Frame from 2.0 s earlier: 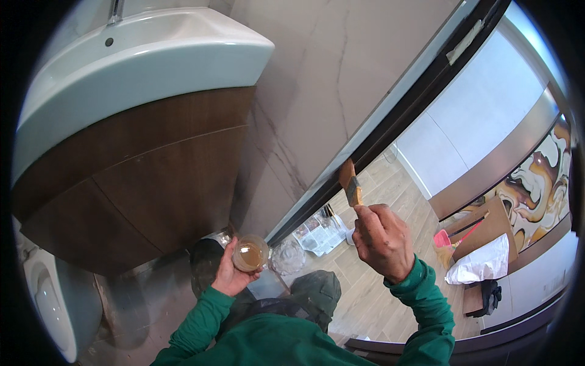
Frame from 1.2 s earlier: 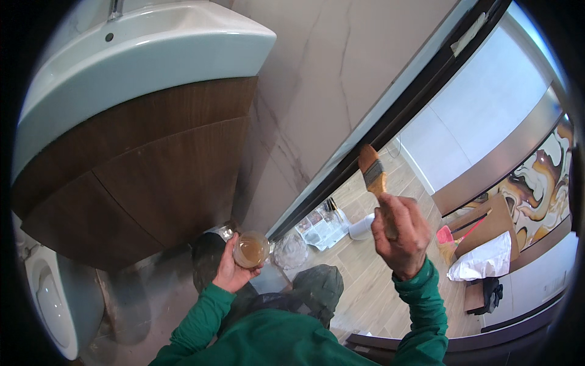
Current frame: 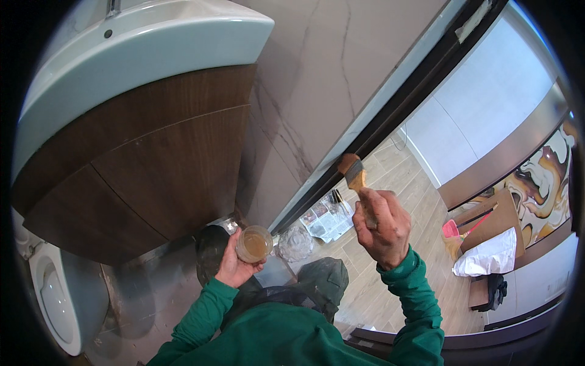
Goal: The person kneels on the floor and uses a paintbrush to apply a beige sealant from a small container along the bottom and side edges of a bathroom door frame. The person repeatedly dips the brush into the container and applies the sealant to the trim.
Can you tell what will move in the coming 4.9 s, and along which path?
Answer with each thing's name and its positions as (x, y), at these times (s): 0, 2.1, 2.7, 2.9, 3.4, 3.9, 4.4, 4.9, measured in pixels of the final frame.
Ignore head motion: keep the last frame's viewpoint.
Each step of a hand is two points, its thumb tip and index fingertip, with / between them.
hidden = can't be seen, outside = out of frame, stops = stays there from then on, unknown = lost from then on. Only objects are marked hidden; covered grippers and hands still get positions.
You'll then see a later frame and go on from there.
wooden-handled paintbrush: (358, 184) (397, 204) (424, 185) (444, 173) (483, 172) (527, 79) (475, 98) hidden
small clear plastic cup of sealant: hidden (258, 242) (288, 223) (292, 223) (292, 234) (312, 213) (360, 262) hidden
right hand: (360, 207)/(365, 190) (406, 227)/(411, 214) (430, 211)/(433, 195) (440, 199)/(455, 186) (471, 201)/(488, 193) (518, 101)/(537, 97) (479, 132)/(488, 104) unknown

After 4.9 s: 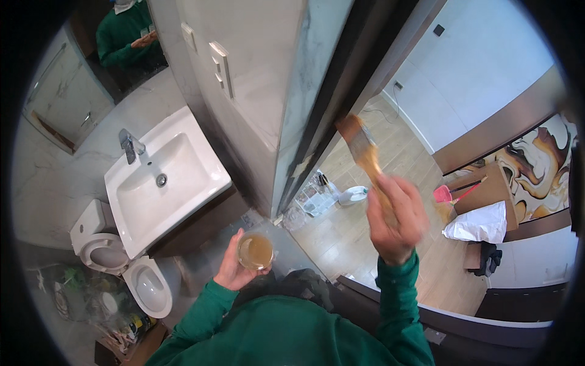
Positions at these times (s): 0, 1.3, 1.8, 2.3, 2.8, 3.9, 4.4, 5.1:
wooden-handled paintbrush: (368, 160) (364, 238) (370, 243) (358, 160) (331, 165) (342, 178) (401, 93) (365, 112)
small clear plastic cup of sealant: (256, 252) (318, 215) (296, 205) (243, 229) (237, 237) (234, 232) stops
left hand: (237, 228)/(268, 243) (299, 188)/(324, 204) (272, 181)/(301, 191) (216, 210)/(257, 218) (210, 221)/(251, 227) (212, 217)/(245, 223) stops
right hand: (377, 195)/(386, 177) (376, 256)/(380, 238) (386, 263)/(387, 247) (369, 185)/(372, 167) (342, 181)/(343, 169) (348, 188)/(352, 176) (416, 128)/(421, 109) (372, 143)/(376, 125)

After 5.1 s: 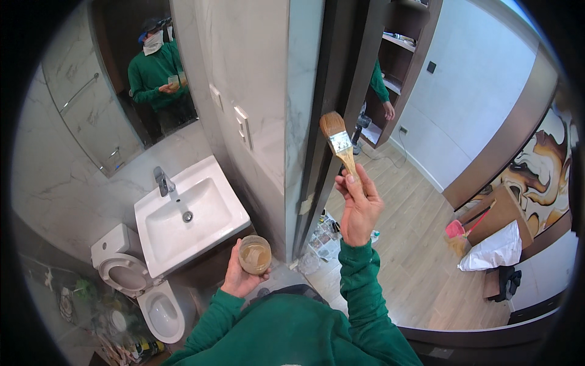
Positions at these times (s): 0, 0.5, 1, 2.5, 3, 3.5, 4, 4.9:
wooden-handled paintbrush: (346, 154) (333, 181) (369, 152) (320, 228) (350, 196) (351, 259) (348, 253) (375, 262)
small clear plastic cup of sealant: (254, 255) (256, 259) (261, 253) (249, 246) (252, 247) (282, 242) (317, 247) (303, 242)
left hand: (237, 240)/(263, 248) (237, 243)/(266, 253) (244, 236)/(270, 247) (237, 227)/(258, 241) (243, 227)/(263, 244) (273, 220)/(293, 236) (306, 224)/(325, 237) (287, 224)/(309, 230)
right hand: (352, 175)/(356, 163) (340, 199)/(343, 189) (368, 181)/(381, 164) (319, 243)/(322, 233) (350, 223)/(359, 209) (363, 274)/(369, 262) (347, 261)/(351, 248) (388, 269)/(384, 257)

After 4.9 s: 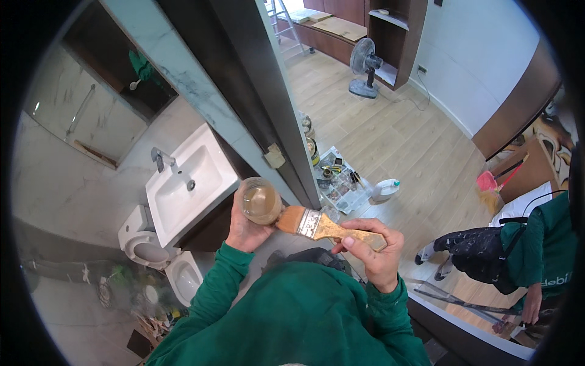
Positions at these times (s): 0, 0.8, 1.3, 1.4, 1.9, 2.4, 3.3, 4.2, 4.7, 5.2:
wooden-handled paintbrush: (328, 229) (331, 116) hidden hidden outside (229, 8) hidden hidden hidden hidden
small clear plastic cup of sealant: (261, 201) (249, 217) (230, 208) (227, 207) (223, 210) (224, 210) (212, 213) (208, 206) (202, 201) hidden
left hand: (240, 183)/(269, 187) (233, 200)/(259, 210) (216, 193)/(241, 205) (213, 192)/(238, 204) (208, 195)/(233, 207) (211, 196)/(234, 206) (198, 200)/(220, 203) (197, 200)/(212, 197) (192, 196)/(205, 197) (197, 194)/(213, 198)
right hand: (346, 240)/(345, 224) (359, 157)/(358, 124) unknown

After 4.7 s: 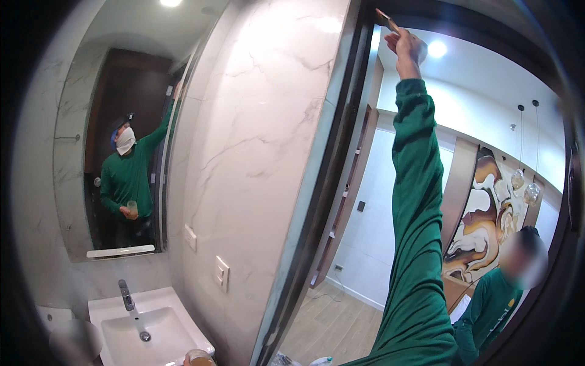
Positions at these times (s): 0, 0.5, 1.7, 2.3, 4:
wooden-handled paintbrush: (393, 26) (377, 44) (395, 131) (387, 101) (410, 6)
small clear plastic cup of sealant: (200, 360) hidden outside outside outside
left hand: (188, 353)/(205, 357) (187, 352)/(208, 359) outside/(212, 359) outside outside
right hand: (400, 27)/(395, 29) (386, 48)/(380, 53) (416, 120)/(412, 130) (396, 102)/(391, 108) (413, 7)/(419, 4)

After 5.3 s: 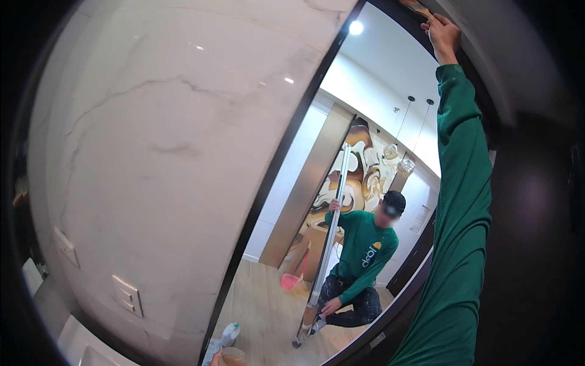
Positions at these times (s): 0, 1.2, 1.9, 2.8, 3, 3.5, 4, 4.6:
wooden-handled paintbrush: (421, 10) (346, 341) (312, 356) outside outside outside outside outside
small clear plastic cup of sealant: (232, 358) (290, 346) (274, 352) (246, 359) outside outside outside (252, 357)
left hand: (217, 351)/(234, 353) (280, 327)/(299, 344) (261, 332)/(279, 344) (235, 340)/(257, 354) (231, 350)/(251, 361) outside (213, 361)/outside (256, 349)/(263, 359)
right hand: (431, 16)/(433, 16) (367, 338)/(358, 343) (332, 356)/(324, 353) outside outside outside outside outside

